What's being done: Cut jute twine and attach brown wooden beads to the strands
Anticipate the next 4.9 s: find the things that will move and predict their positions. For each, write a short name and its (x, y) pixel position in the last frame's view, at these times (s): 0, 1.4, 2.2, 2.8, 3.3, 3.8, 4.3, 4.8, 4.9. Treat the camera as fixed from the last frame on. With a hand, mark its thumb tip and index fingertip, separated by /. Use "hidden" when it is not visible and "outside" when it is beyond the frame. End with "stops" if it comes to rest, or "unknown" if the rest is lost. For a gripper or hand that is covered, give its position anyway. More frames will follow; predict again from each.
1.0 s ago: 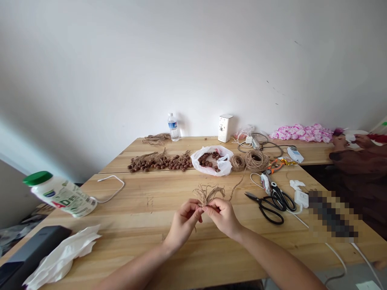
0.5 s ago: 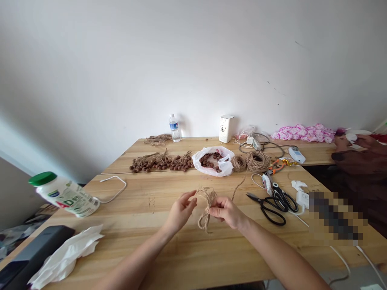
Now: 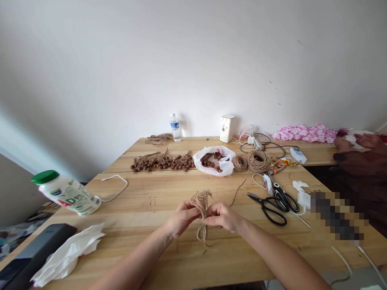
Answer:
left hand: (204, 209)/(203, 210) (203, 204)/(201, 208) (209, 213)/(207, 211) (200, 204)/(200, 202) (198, 200)/(197, 202) (199, 210)/(206, 207) (201, 209)/(204, 211) (202, 208)/(201, 212) (201, 206)/(200, 211)
right hand: (204, 222)/(205, 222) (209, 216)/(212, 217) (202, 223)/(202, 223) (207, 219)/(208, 218) (207, 217)/(211, 216) (207, 216)/(212, 215) stops

